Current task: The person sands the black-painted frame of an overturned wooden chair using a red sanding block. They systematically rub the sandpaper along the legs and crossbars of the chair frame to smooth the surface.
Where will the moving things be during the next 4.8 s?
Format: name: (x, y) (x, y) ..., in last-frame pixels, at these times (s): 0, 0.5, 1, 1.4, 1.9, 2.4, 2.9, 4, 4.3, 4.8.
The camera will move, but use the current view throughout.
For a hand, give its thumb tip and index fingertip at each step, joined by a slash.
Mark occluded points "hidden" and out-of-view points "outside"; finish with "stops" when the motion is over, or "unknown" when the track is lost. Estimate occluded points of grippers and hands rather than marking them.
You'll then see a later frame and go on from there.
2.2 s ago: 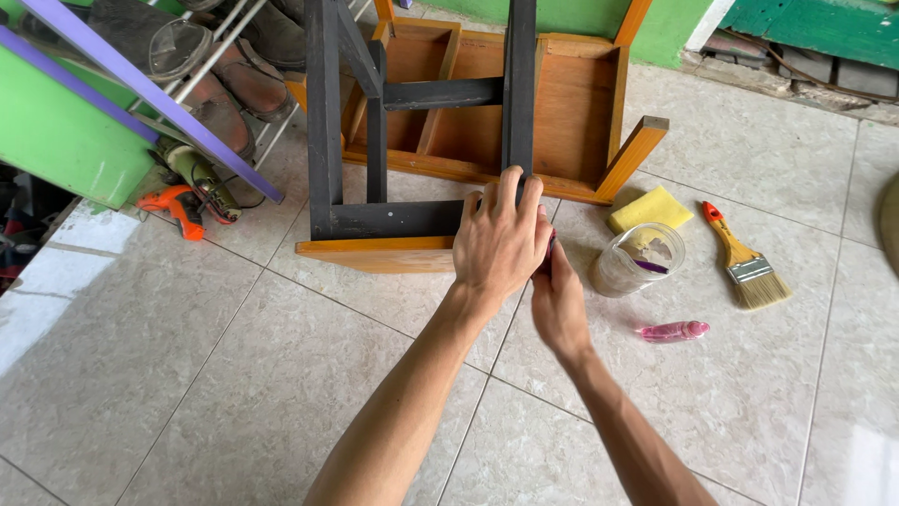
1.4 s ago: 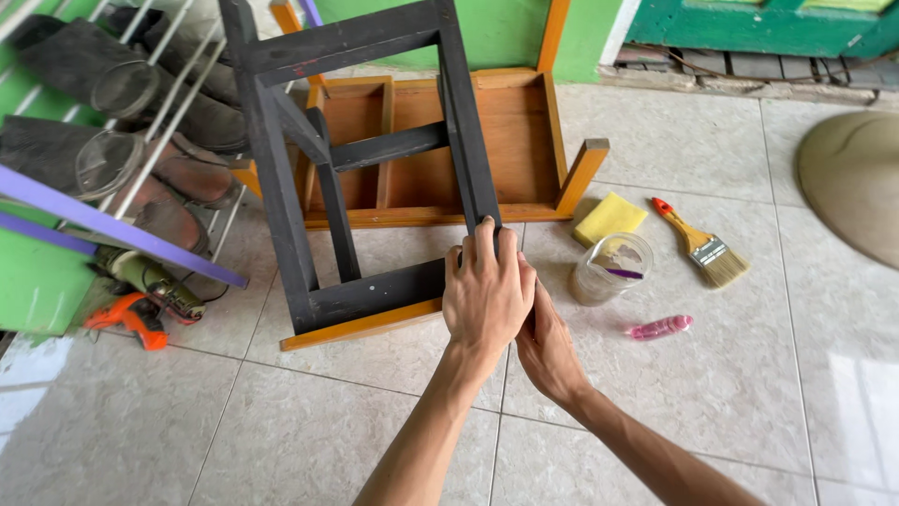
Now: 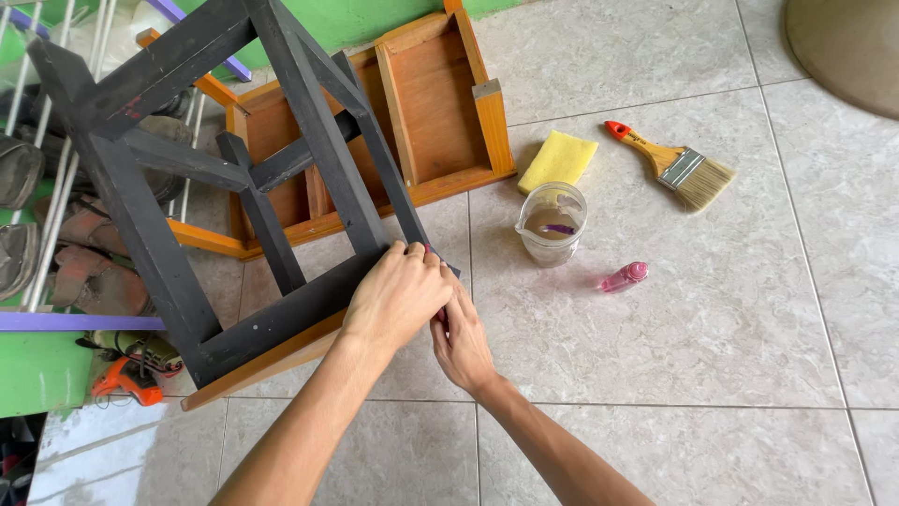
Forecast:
black wooden stool with orange seat: (260, 197) (264, 189) (259, 195) (255, 203) (252, 199) (258, 196) (262, 201) (234, 214) (225, 218) (220, 223)
dark red sanding cloth: (442, 316) (442, 309) (445, 317) (448, 323) (449, 326) hidden hidden (385, 327) (404, 324) (422, 312)
left hand: (419, 282)/(419, 274) (419, 281)/(420, 275) (419, 278)/(417, 282) (453, 271)/(434, 256) (456, 266)/(432, 254) (437, 269)/(439, 263) (439, 264)/(436, 263) (343, 253)/(345, 296) (337, 257)/(347, 297) (334, 265)/(343, 287)
right hand: (439, 316)/(438, 275) (438, 315)/(437, 275) (447, 306)/(441, 289) (439, 321)/(436, 304) (433, 321)/(434, 305) (452, 301)/(454, 299) (447, 305)/(456, 308) (381, 333)/(378, 329) (398, 322)/(408, 317) (419, 315)/(417, 312)

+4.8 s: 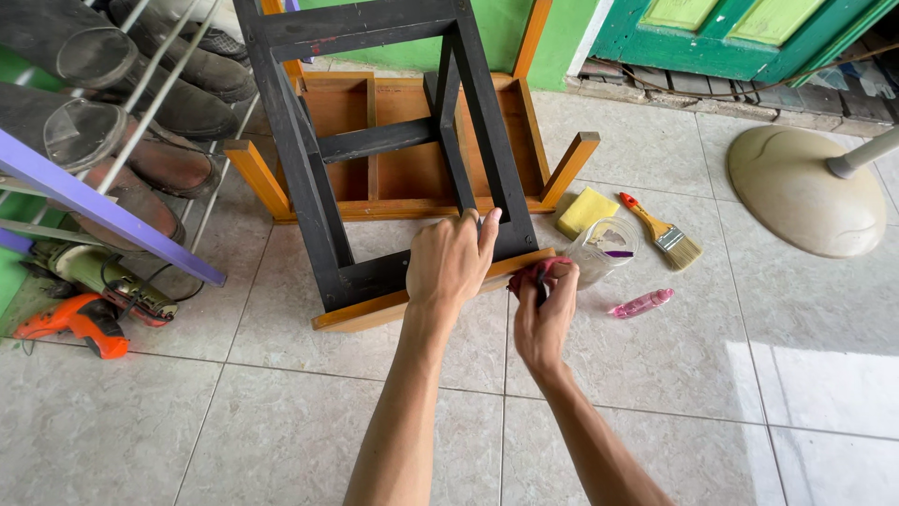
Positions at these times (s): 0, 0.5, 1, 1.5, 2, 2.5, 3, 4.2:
dark red sanding cloth: (537, 275) (503, 285) (517, 277) (540, 274) (523, 283) (526, 279) stops
left hand: (497, 211)/(473, 240) (495, 212)/(471, 241) (489, 206)/(472, 237) (489, 210)/(471, 244) (510, 232)/(480, 230) (496, 220)/(472, 236) stops
right hand: (529, 279)/(536, 273) (494, 293)/(502, 283) (508, 287)/(516, 277) (533, 276)/(542, 273) (522, 279)/(532, 277) (535, 279)/(542, 272) (525, 272)/(534, 269) (519, 282)/(528, 276)

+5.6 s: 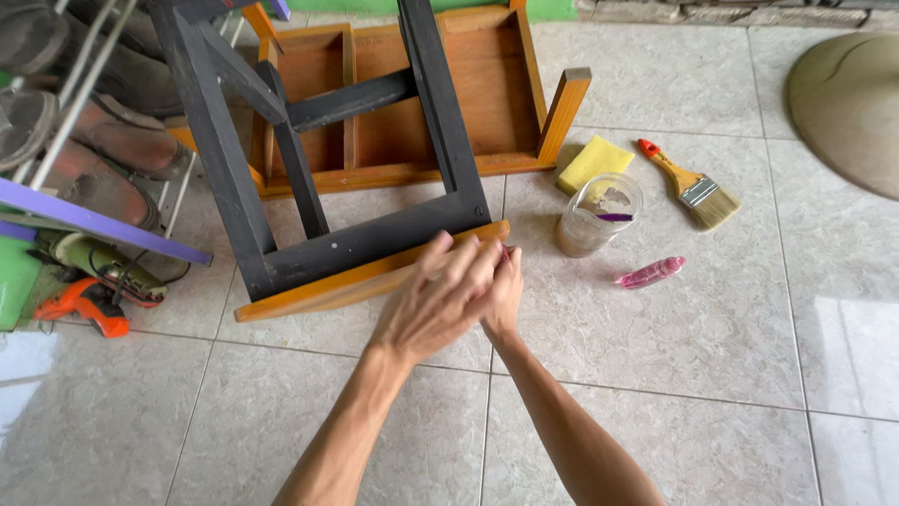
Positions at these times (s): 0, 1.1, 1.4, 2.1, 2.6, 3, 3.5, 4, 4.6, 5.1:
dark red sanding cloth: hidden (477, 278) (454, 320) (358, 376) (290, 374) (287, 359) (303, 363) (328, 373) (461, 286) (457, 269)
left hand: (481, 286)/(500, 260) (444, 298)/(443, 304) (436, 305)/(445, 297) (338, 375)/(337, 331) (292, 377)/(294, 350) (282, 362)/(291, 346) (294, 363)/(298, 344) (314, 376)/(321, 340) (393, 278)/(365, 237) (351, 263)/(327, 237)
right hand: (487, 263)/(493, 256) (496, 272)/(488, 266) (475, 296)/(463, 290) (374, 359)/(381, 350) (296, 340)/(328, 326) (312, 390)/(336, 348) (343, 357)/(345, 335) (350, 373)/(343, 332) (461, 285)/(456, 278) (446, 275)/(462, 279)

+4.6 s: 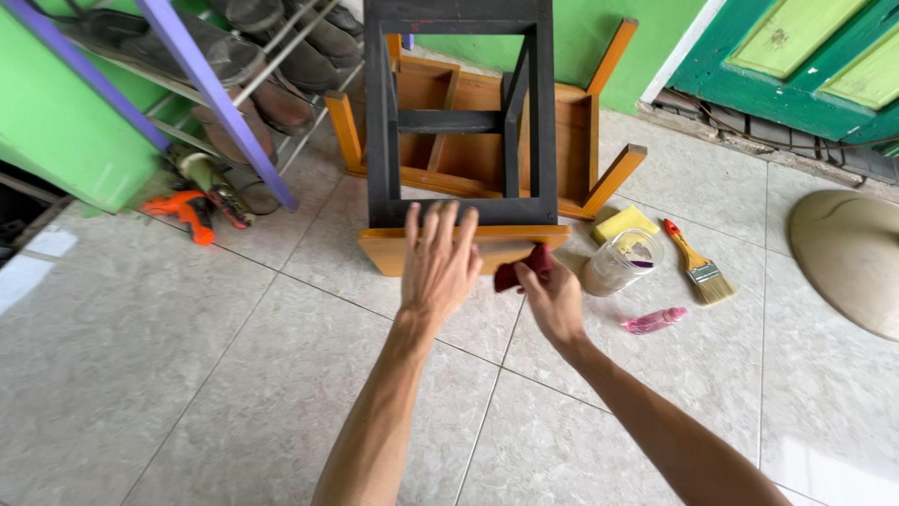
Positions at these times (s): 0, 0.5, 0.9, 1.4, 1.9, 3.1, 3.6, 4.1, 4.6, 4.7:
dark red sanding cloth: (523, 268) (523, 254) (524, 257) (521, 259) (501, 257) (478, 260) (501, 258) (506, 261) (523, 258) (548, 259)
left hand: (476, 245)/(468, 207) (451, 223)/(440, 199) (453, 226)/(443, 204) (456, 240)/(447, 211) (423, 263)/(418, 227) (413, 267)/(416, 230) (411, 264)/(415, 231) (419, 266)/(421, 229) (468, 275)/(478, 226) (479, 271)/(488, 223)
right hand: (524, 266)/(519, 262) (513, 257)/(525, 262) (516, 255)/(522, 261) (515, 259)/(521, 265) (491, 253)/(492, 257) (471, 257)/(479, 268) (493, 255)/(500, 260) (494, 256)/(503, 264) (512, 257)/(524, 264) (540, 259)/(551, 261)

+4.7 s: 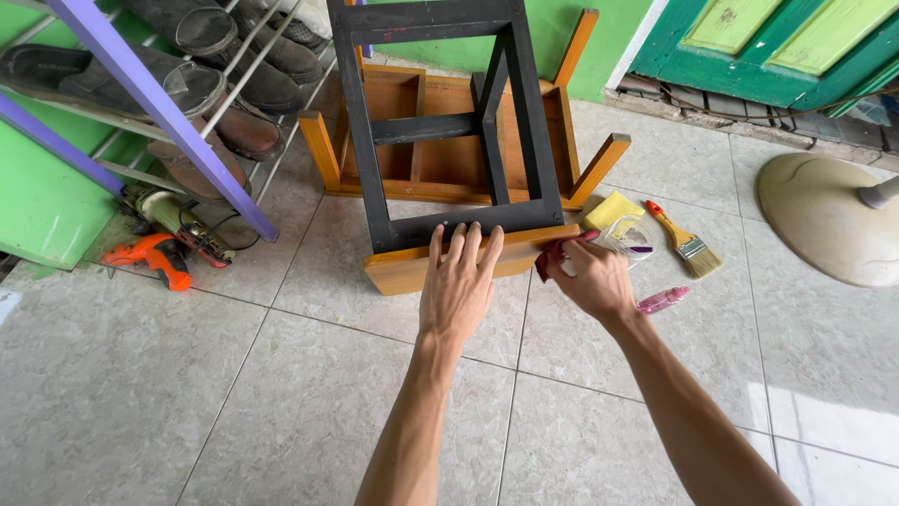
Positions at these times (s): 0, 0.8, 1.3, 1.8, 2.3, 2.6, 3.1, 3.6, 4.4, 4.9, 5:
dark red sanding cloth: (558, 254) (530, 251) (561, 251) (610, 295) (629, 288) (617, 290) (629, 296) (650, 293) (666, 271) stops
small pink spray bottle: (663, 299) (663, 299) (663, 299) (663, 299) (663, 299) (663, 299) (657, 285) (716, 299) (738, 300) (754, 300) (736, 304)
left hand: (489, 276)/(494, 226) (494, 264)/(490, 226) (490, 268)/(490, 221) (579, 284)/(610, 253) (619, 293)/(604, 283) (611, 283)/(600, 280) (631, 282)/(618, 285) (644, 284)/(634, 290) (660, 256)/(630, 242) (654, 257)/(634, 240) (657, 255)/(635, 237)
right hand: (550, 255)/(561, 256) (531, 253)/(548, 258) (567, 253)/(568, 250) (617, 288)/(602, 275) (652, 279)/(643, 270) (682, 285)/(683, 260) (659, 293)/(655, 279) (750, 267)/(713, 291) (706, 269)/(703, 299) (792, 262)/(776, 277) (758, 260)/(732, 290)

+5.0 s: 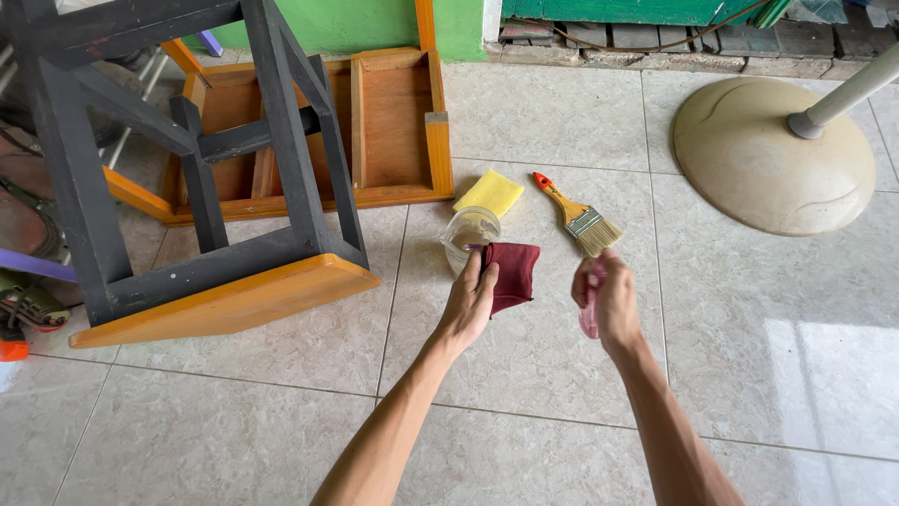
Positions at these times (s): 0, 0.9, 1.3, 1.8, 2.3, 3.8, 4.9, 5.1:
dark red sanding cloth: (511, 274) (513, 281) (513, 292) (468, 311) (389, 342) (117, 378) (164, 381) (142, 384)
small pink spray bottle: (593, 305) (548, 280) (558, 283) stops
left hand: (494, 263)/(482, 238) (500, 274)/(500, 277) (500, 281)/(500, 283) (451, 288)/(458, 297) (345, 328)/(347, 319) (155, 409)/(117, 376) (180, 397)/(186, 383) (184, 393)/(189, 380)
right hand: (608, 253)/(587, 290) (542, 278)/(546, 261) (543, 281)/(564, 242) (490, 299)/(481, 285) (386, 330)/(395, 337) (119, 390)/(112, 379) (166, 388)/(156, 384) (139, 391)/(134, 386)

